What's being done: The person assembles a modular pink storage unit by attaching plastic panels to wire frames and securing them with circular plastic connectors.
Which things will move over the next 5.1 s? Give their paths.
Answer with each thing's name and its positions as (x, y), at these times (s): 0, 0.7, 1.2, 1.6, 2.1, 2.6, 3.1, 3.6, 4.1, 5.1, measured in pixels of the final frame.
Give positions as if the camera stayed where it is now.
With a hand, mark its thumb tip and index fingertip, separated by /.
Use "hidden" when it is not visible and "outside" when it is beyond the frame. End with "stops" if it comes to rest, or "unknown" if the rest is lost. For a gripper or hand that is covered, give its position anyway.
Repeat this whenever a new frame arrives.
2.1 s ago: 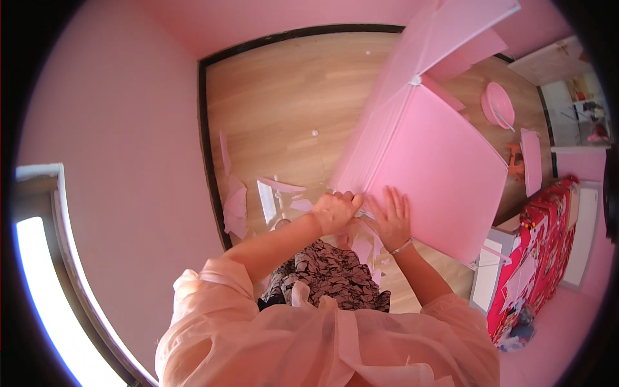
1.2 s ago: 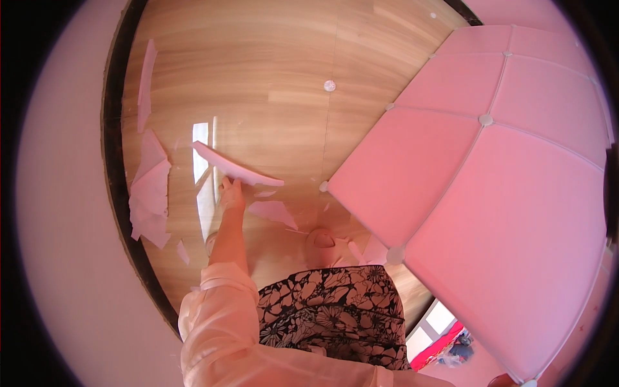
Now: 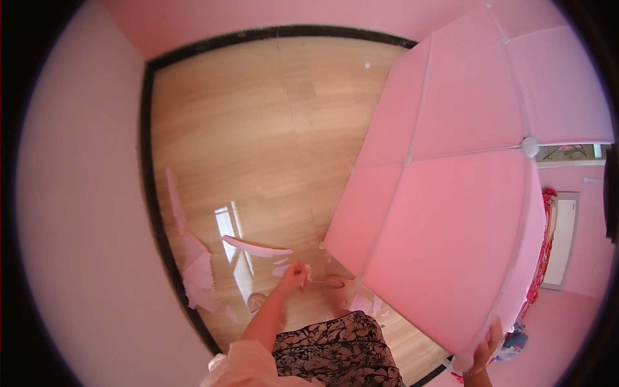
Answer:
pink modular storage unit: (455, 174) (475, 153) (477, 148) (470, 143) (470, 143) (467, 135) (447, 148) (408, 207) (386, 229) (338, 252)
white round plastic connector: (306, 270) (294, 112) outside outside (451, 4) hidden hidden hidden hidden (447, 87)
left hand: (309, 268)/(303, 271) (300, 92)/(327, 97) (404, 0)/(404, 7) outside (462, 6)/(459, 10) (480, 36)/(468, 31) (470, 39)/(462, 33) (437, 58)/(429, 57) (414, 76)/(405, 79) (447, 92)/(443, 87)
right hand: (465, 347)/(486, 334) (487, 282)/(482, 272) (496, 175)/(496, 189) (481, 128)/(476, 143) (509, 63)/(511, 66) (466, 58)/(469, 62) (466, 65)/(468, 71) (430, 116)/(435, 120) (414, 141)/(414, 160) (380, 141)/(369, 153)

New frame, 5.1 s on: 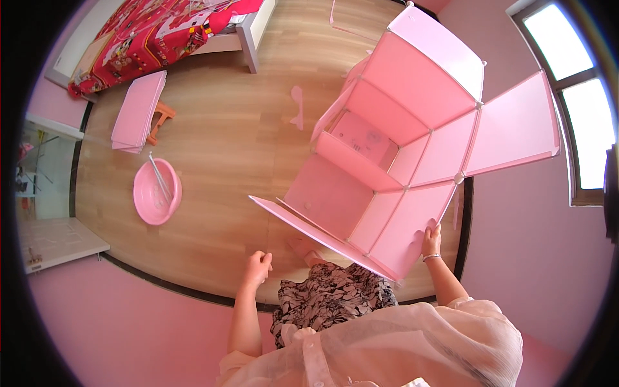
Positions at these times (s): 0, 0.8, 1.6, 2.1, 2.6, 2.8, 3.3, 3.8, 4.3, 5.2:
pink modular storage unit: (392, 155) (397, 142) (412, 123) stops
white round plastic connector: (263, 261) (172, 242) (154, 226) (158, 223) hidden hidden hidden hidden hidden hidden
pink door panel with cartoon print: hidden (345, 97) (345, 97) (345, 97) (345, 97) (345, 97) (345, 97) (345, 97) (345, 97) (337, 80)
left hand: (271, 255)/(270, 263) (174, 227)/(176, 231) (153, 215)/(155, 215) (156, 215)/(156, 213) (148, 207)/(147, 206) (154, 194)/(157, 190) (176, 138)/(178, 141) (197, 99)/(197, 104) (224, 51)/(223, 56) (214, 66)/(213, 70)
right hand: (428, 227)/(437, 221) (294, 220)/(297, 216) (229, 210)/(236, 214) (236, 219)/(240, 220) (220, 209)/(227, 213) (225, 221)/(232, 224) (259, 187)/(262, 190) (281, 129)/(283, 136) (316, 94)/(316, 101) (318, 87)/(315, 95)

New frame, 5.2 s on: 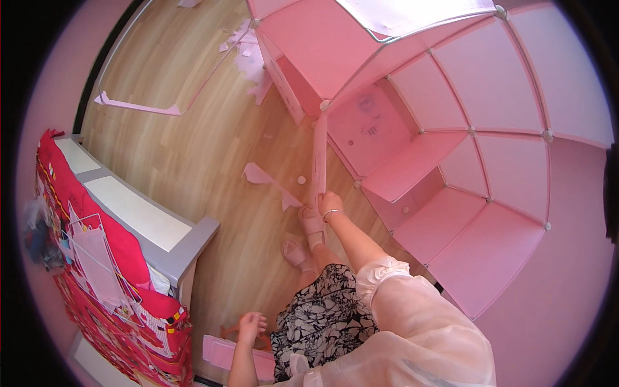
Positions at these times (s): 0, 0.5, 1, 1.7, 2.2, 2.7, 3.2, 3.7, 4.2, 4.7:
pink modular storage unit: (416, 126) (416, 126) (416, 126) (414, 94) (409, 92) (408, 92) (400, 94) (420, 111) (430, 137) (430, 135)
wire frame with torn pink plastic: (169, 58) (169, 58) (169, 58) (169, 58) (175, 36) (206, 48) (200, 113) (216, 196) (216, 191) (216, 181)
pink door panel with cartoon print: (320, 164) (329, 206) stops
left hand: (257, 314)/(261, 314) (255, 310)/(259, 310) (252, 295)/(257, 295) (208, 264)/(211, 264) (113, 88)/(123, 83) (175, 96)/(180, 123) (188, 203)/(200, 229) (236, 299)/(245, 311) (217, 256)/(224, 262) (216, 257)/(220, 261)
right hand: (319, 194)/(323, 199) (286, 204)/(284, 202) (350, 44)/(412, 23) (397, 59)/(410, 36) (383, 55)/(410, 59) (385, 72)/(400, 83) (409, 129)/(422, 141) (418, 196)/(426, 197) (381, 289)/(378, 284) (330, 320)/(327, 318)

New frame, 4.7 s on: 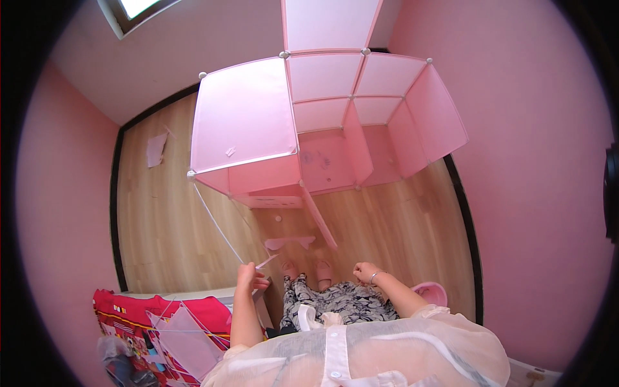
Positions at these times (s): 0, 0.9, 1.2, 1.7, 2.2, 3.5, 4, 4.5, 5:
pink modular storage unit: (314, 131) (295, 140) (295, 142) (303, 143) (311, 140) (316, 152) (315, 149) stops
wire frame with torn pink plastic: (234, 227) (234, 221) (235, 215) (239, 220) (224, 216) (217, 207) (221, 198) (219, 196) (222, 201)
left hand: (254, 265)/(259, 271) (267, 273)/(269, 277) (276, 300)/(282, 304) (250, 254)/(253, 255) (223, 221)/(230, 225) (194, 174)/(193, 183) (196, 168)/(194, 178) (197, 165)/(197, 174) (207, 179)/(208, 187)
right hand: (355, 272)/(355, 274) (249, 258)/(257, 257) (257, 246)/(263, 248) (321, 253)/(324, 256) (348, 261)/(347, 264) (351, 274)/(349, 275) (351, 276)/(349, 277) stops

